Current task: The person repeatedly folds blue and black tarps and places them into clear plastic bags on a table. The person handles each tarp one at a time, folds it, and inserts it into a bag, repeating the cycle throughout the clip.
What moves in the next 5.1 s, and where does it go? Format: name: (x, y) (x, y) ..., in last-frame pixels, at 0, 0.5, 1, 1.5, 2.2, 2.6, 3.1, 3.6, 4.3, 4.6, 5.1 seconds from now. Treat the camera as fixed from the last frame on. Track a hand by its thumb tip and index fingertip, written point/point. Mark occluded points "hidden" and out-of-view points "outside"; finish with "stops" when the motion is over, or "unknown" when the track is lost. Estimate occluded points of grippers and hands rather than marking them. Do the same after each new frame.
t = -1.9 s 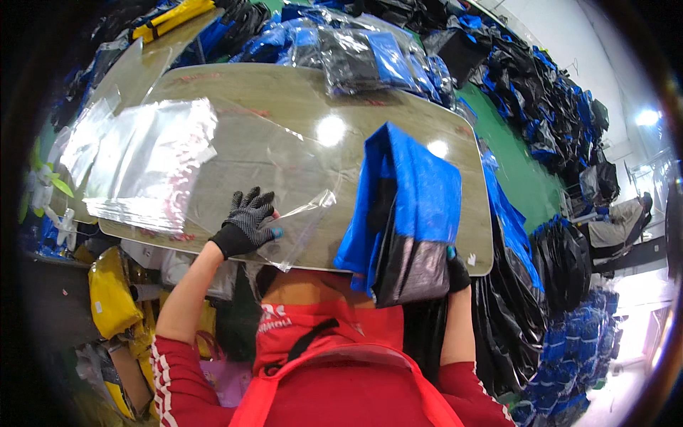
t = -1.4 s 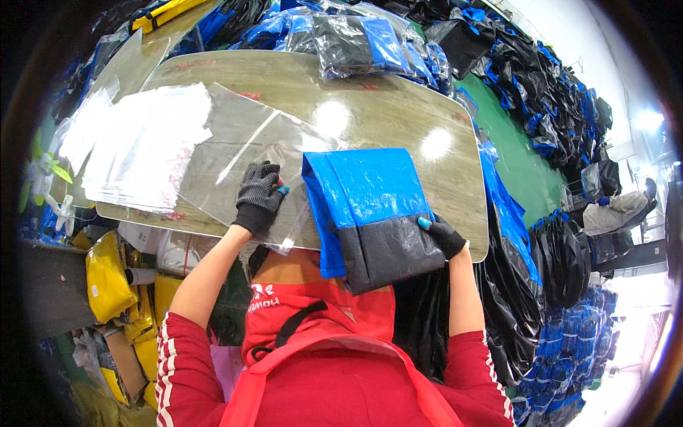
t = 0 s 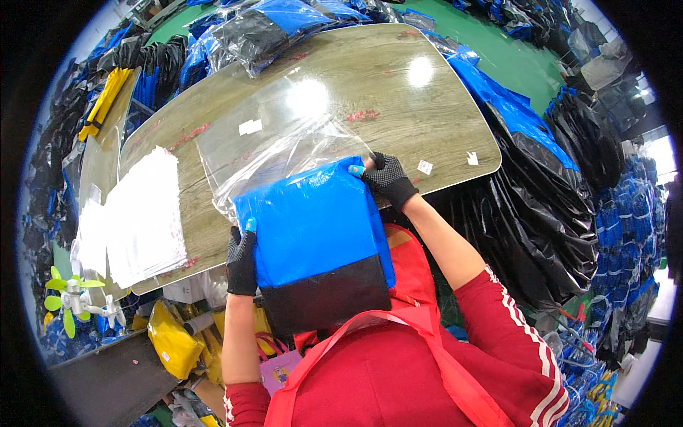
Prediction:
folded blue and black tarp: (317, 246) (315, 249) (307, 248) (306, 245) (320, 255) (351, 256) (358, 255) (354, 258) (356, 258) (350, 262) (363, 257)
clear plastic bag: (283, 155) (286, 156) (278, 161) (281, 160) (304, 175) (330, 186) (345, 189) (344, 191) (348, 199) (337, 220) (348, 213)
left hand: (248, 226)/(246, 216) (245, 222)/(232, 207) (236, 225)/(236, 214) (241, 221)/(238, 210) (277, 252)/(259, 232) (322, 289)/(302, 261) (283, 250)/(283, 247) (277, 237)/(271, 223) (295, 251)/(292, 239) (323, 305)/(313, 277) (336, 303)/(333, 291)
right hand: (351, 171)/(361, 177) (352, 176)/(357, 174) (343, 180)/(342, 177) (348, 167)/(351, 166) (366, 221)/(363, 199) (399, 247)/(398, 238) (405, 232)/(400, 217) (403, 237)/(397, 236) (405, 231)/(397, 237) (406, 314)/(398, 268) (419, 267)/(411, 249)

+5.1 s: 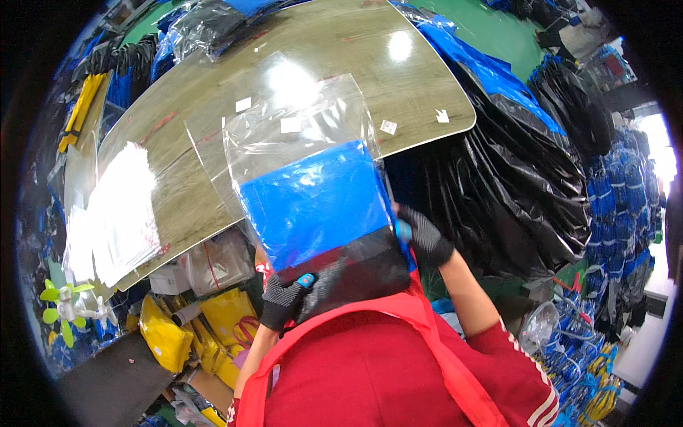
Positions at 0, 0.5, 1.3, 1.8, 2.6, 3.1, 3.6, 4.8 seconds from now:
folded blue and black tarp: (329, 226) (316, 231) (323, 229) (320, 209) (256, 141) (276, 25) (247, 52) (235, 66)
clear plastic bag: (309, 181) (300, 179) (306, 192) (313, 196) (252, 138) (279, 23) (228, 46) (229, 38)
left hand: (305, 277)/(303, 265) (257, 251)/(271, 227) (271, 242)/(266, 213) (295, 272)/(295, 257) (345, 191)/(353, 126) (333, 135)/(318, 114) (262, 140)/(265, 117) unknown
right hand: (388, 233)/(381, 215) (363, 239)/(354, 188) (371, 204)/(364, 173) (390, 243)/(381, 203) (335, 167)/(330, 129) (425, 62)/(393, 44) (338, 80)/(354, 61) unknown

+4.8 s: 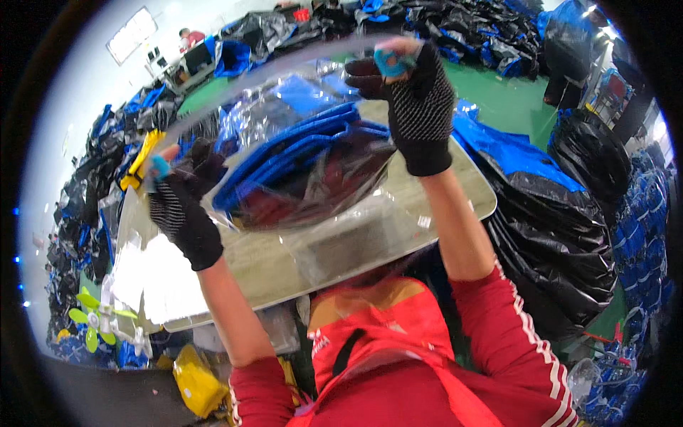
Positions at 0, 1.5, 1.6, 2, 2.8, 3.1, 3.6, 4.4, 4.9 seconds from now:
folded blue and black tarp: (304, 169) (360, 289) (360, 287) (352, 285) (282, 191) (273, 46) hidden hidden hidden
clear plastic bag: (299, 144) (350, 266) (351, 266) (351, 281) (280, 186) (273, 46) hidden hidden hidden
clear plastic bag: (309, 206) (309, 206) (309, 206) (309, 206) (198, 260) (206, 237) (208, 217) (215, 215) hidden
large blue and black tarp: (539, 192) (539, 192) (539, 192) (539, 192) (539, 192) (546, 178) (501, 159) (422, 222) (339, 226)
thin adhesive backing strip: hidden (352, 181) (345, 183) (437, 159) (437, 159) (437, 159) hidden hidden hidden
left hand: (160, 172)/(172, 156) (267, 214)/(279, 219) (264, 216)/(278, 220) (275, 286)/(288, 275) (212, 233)/(209, 231) (181, 278)/(169, 266) (224, 209)/(228, 199) (279, 193)/(268, 180) (178, 244)/(170, 240)
right hand: (387, 71)/(386, 55) (388, 178)/(386, 174) (388, 178)/(384, 176) (419, 232)/(403, 228) (320, 152)/(310, 129) (437, 142)/(444, 129) (534, 207)/(533, 197) (553, 195)/(560, 188) (490, 195)/(490, 192)

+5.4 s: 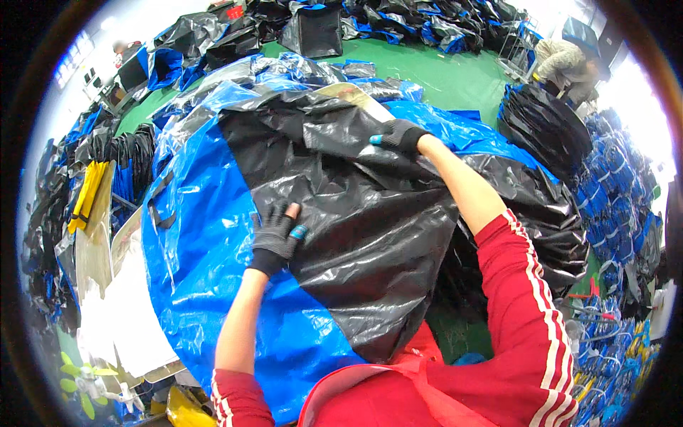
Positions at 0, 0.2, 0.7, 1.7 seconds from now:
large blue and black tarp: (288, 246) (295, 226) (307, 227) (283, 246)
left hand: (293, 232)/(289, 209) (307, 239)/(299, 212) (370, 235)/(357, 202) (332, 225)/(330, 205)
right hand: (378, 132)/(384, 129) (404, 90)/(408, 97) (416, 200)/(401, 205) (369, 214)/(372, 209)

